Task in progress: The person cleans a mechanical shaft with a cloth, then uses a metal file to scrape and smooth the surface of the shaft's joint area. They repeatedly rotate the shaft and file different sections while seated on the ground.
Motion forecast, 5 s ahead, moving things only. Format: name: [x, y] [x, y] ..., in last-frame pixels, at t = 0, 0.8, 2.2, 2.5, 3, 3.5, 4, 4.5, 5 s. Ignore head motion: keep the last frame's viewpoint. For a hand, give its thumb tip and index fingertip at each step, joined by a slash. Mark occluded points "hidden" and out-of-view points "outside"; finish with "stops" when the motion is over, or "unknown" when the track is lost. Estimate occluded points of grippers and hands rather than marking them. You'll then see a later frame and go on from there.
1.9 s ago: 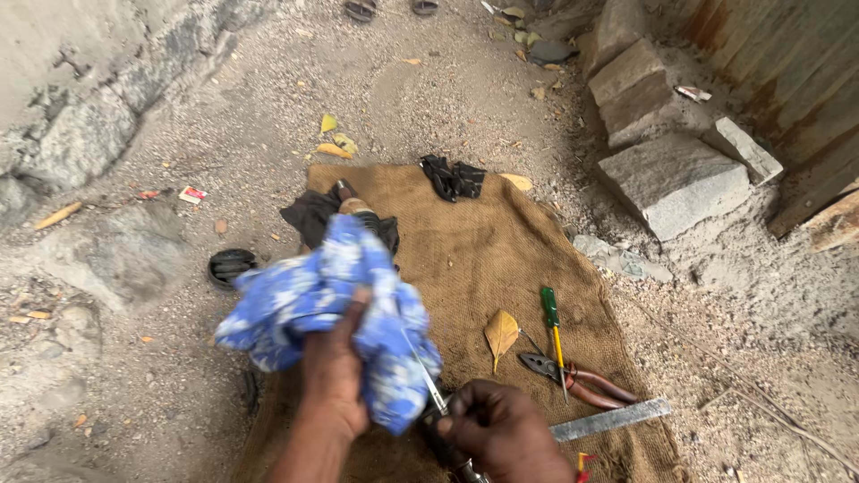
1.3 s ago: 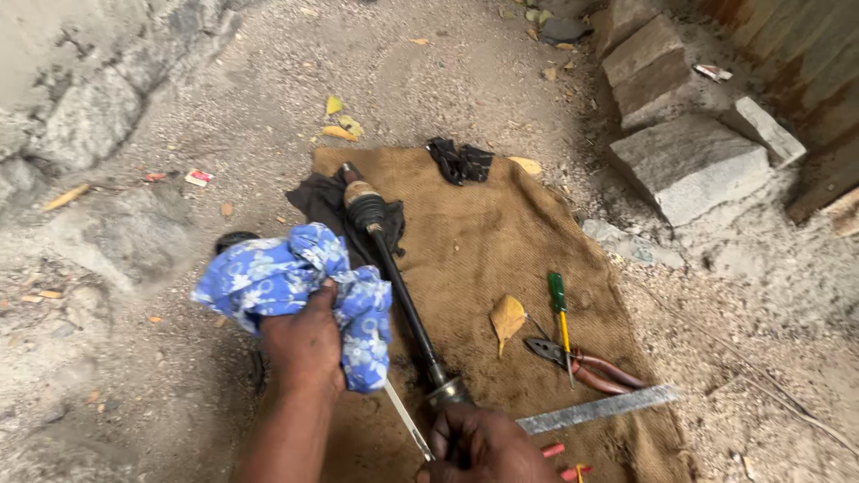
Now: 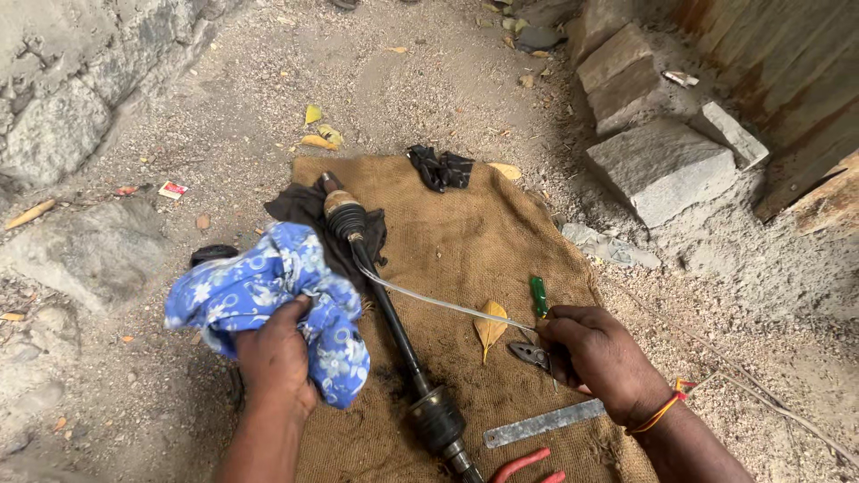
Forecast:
blue floral cloth: [275, 295] [303, 285] [282, 269] [439, 280] [554, 240] [505, 248] stops
thin metal band: [443, 303] [419, 368] [508, 201] hidden hidden hidden hidden hidden hidden
black drive shaft with joints: [392, 319] [392, 319] [392, 319] [392, 319] [392, 319] [392, 319] [384, 318] [345, 323] [358, 324]
left hand: [302, 301]/[286, 278] [291, 271]/[296, 252] [320, 262]/[298, 241] [442, 352]/[459, 350] [400, 357]/[381, 320] [338, 302]/[333, 299] [362, 329]/[354, 329] [364, 346]/[361, 359] [347, 346]/[347, 352]
right hand: [545, 322]/[549, 353] [457, 387]/[470, 412] [529, 286]/[568, 251] [450, 368]/[451, 324] [537, 294]/[579, 252] [528, 336]/[514, 315] [407, 459]/[451, 398] outside/[378, 428] [386, 460]/[408, 405]

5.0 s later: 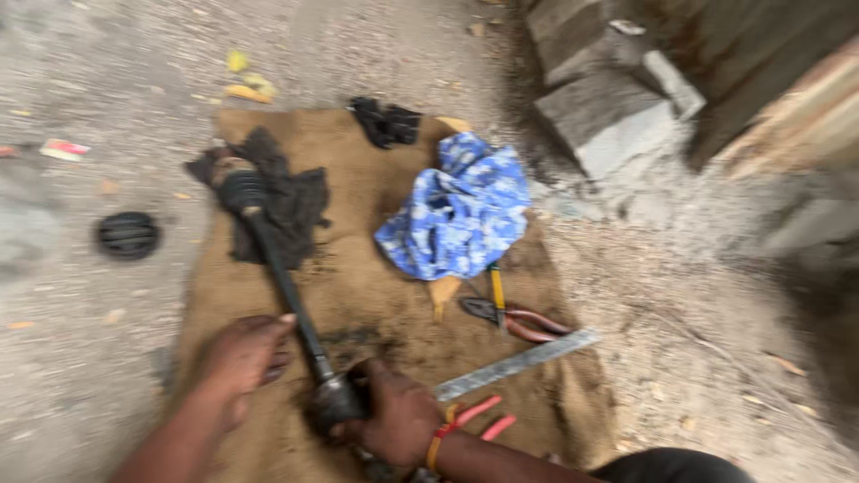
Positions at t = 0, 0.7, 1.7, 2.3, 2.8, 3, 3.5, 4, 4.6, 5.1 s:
black drive shaft with joints: [293, 298] [292, 298] [271, 308] [283, 295] [284, 294] [281, 293] [286, 296] [287, 295] [292, 308] [320, 276]
flat metal file: [517, 364] [517, 364] hidden [473, 435] [481, 430] [481, 429] [488, 441] [496, 439] [495, 428] [494, 419]
left hand: [287, 321]/[288, 327] [288, 307]/[289, 319] [328, 342]/[317, 343] [336, 368]/[311, 325] [333, 372]/[317, 334] [334, 371]/[308, 328] [335, 372]/[311, 322] [332, 370]/[311, 324] [299, 287]/[296, 299] [307, 252]/[293, 254]
right hand: [336, 433]/[357, 376] [428, 312]/[437, 299] [399, 372]/[376, 330] [365, 403]/[366, 391] [369, 406]/[367, 390] [370, 414]/[368, 400] [369, 428]/[367, 411] [375, 426]/[373, 412] [380, 446]/[384, 429] [371, 408]/[367, 386]

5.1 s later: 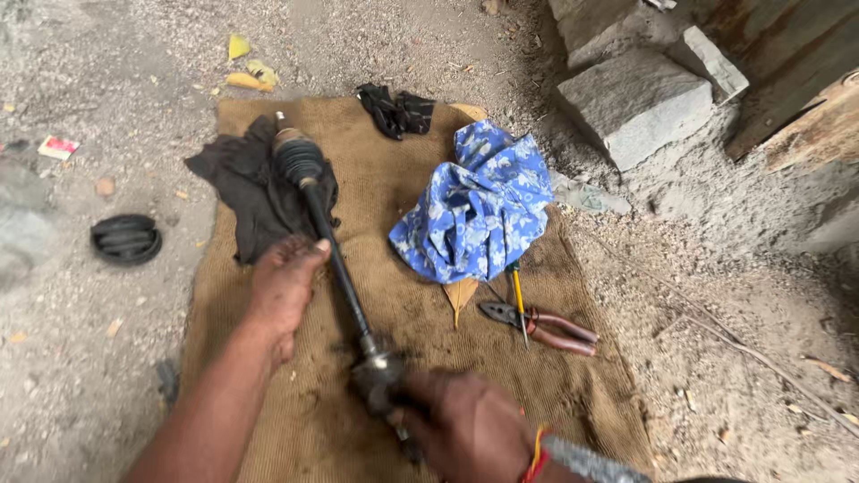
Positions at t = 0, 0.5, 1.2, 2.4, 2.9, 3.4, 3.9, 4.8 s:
black drive shaft with joints: [344, 275] [352, 265] [375, 286] [353, 265] [358, 269] [352, 260] stops
flat metal file: [550, 447] [578, 430] [570, 416] [547, 430] [552, 431] [546, 428] [549, 430] [538, 424]
left hand: [330, 249]/[315, 250] [377, 343]/[338, 319] [544, 376]/[688, 323] [402, 400]/[334, 305] [407, 405]/[348, 326] [403, 401]/[345, 325] [410, 402]/[346, 327] [413, 399]/[348, 335]
right hand: [404, 423]/[398, 398] [435, 394]/[434, 383] [420, 391]/[425, 377] [421, 389]/[419, 374] [423, 390]/[423, 376] [420, 393]/[420, 376] [424, 400]/[425, 388] [417, 393]/[418, 378]

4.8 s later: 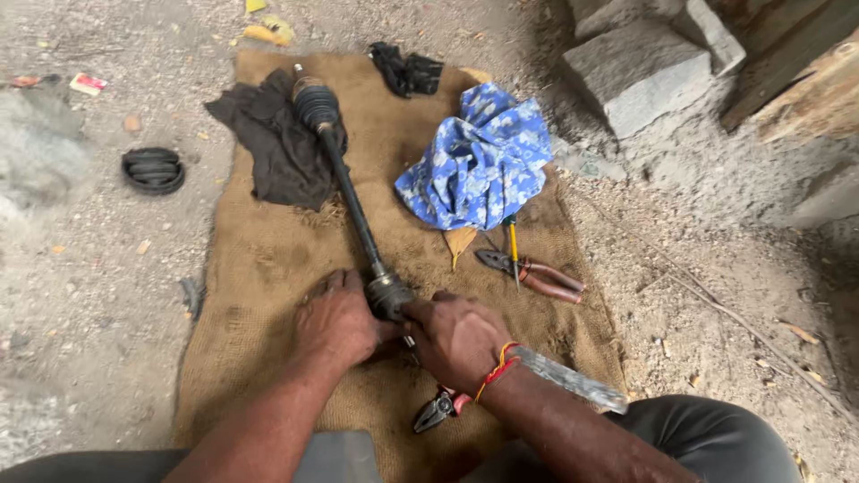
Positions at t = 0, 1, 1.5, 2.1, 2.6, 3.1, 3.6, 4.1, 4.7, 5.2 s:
black drive shaft with joints: [356, 212] [356, 211] [358, 212] [354, 219] [353, 224] [349, 222] [351, 214] [338, 207] stops
flat metal file: [519, 356] [531, 357] [537, 355] [529, 357] [533, 362] [537, 348] [536, 334] [544, 336] [501, 352] [498, 361]
left hand: [408, 337]/[348, 282] [413, 342]/[355, 281] [402, 342]/[345, 277] [422, 344]/[337, 280] [418, 349]/[335, 291] [409, 347]/[344, 286] [403, 337]/[396, 345] [370, 316]/[383, 331] [386, 325]/[369, 369] [394, 332]/[379, 366]
right hand: [411, 328]/[412, 317] [414, 318]/[418, 313] [424, 324]/[424, 315] [417, 328]/[413, 316] [418, 333]/[415, 317] [426, 306]/[426, 291] [427, 287]/[431, 270] [432, 282]/[439, 270] [401, 307]/[398, 292] [392, 314]/[389, 301]

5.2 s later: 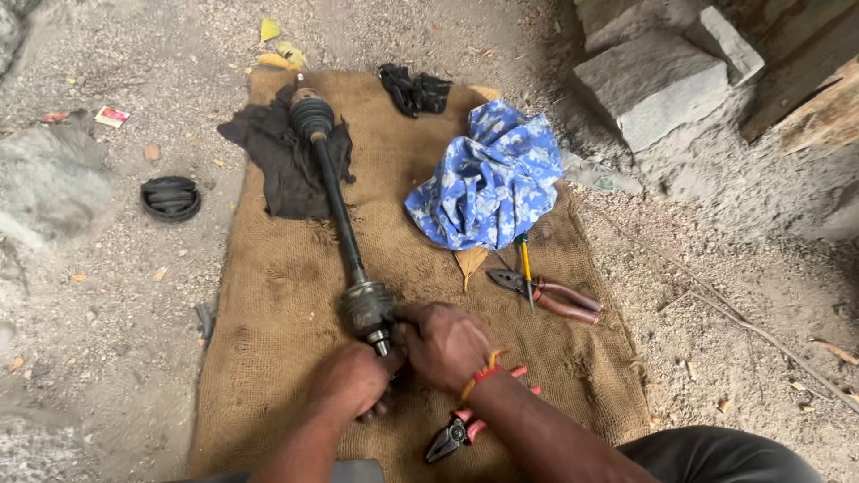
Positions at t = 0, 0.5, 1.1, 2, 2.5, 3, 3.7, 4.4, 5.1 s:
flat metal file: [507, 379] [504, 388] [498, 390] [501, 381] [475, 324] [467, 326] [471, 306] [453, 296] [436, 288]
right hand: [401, 330]/[399, 317] [395, 334]/[397, 319] [395, 333]/[393, 320] [406, 316]/[413, 290] [394, 313]/[396, 303] [386, 304]/[385, 290] [390, 312]/[387, 299] [370, 320]/[349, 302] [361, 307]/[356, 296]

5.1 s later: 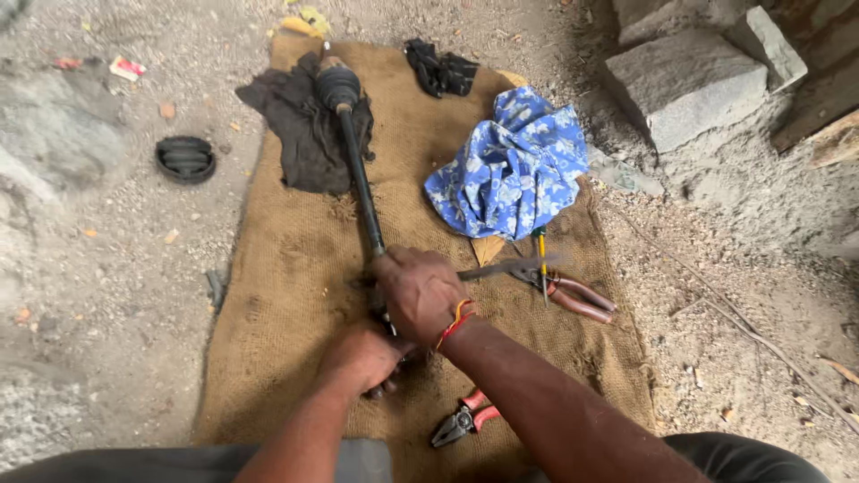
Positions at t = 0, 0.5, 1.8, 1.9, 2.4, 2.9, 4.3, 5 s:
black drive shaft with joints: [366, 201] [362, 198] [365, 193] [367, 202] [364, 194] [372, 197] [369, 181] [370, 189]
flat metal file: [467, 274] [462, 277] [491, 305] [504, 316] [485, 286] [544, 343] hidden [545, 374]
left hand: [419, 336]/[399, 356] [414, 334]/[395, 357] [408, 334]/[398, 361] [405, 333]/[397, 361] [407, 337]/[399, 369] [422, 333]/[404, 365] [404, 317]/[408, 341] [413, 322]/[415, 346]
right hand: [388, 286]/[383, 274] [386, 295]/[372, 277] [403, 293]/[397, 274] [416, 301]/[413, 283] [400, 281]/[399, 269] [454, 275]/[458, 251] [420, 298]/[416, 285] [415, 295]/[414, 280]

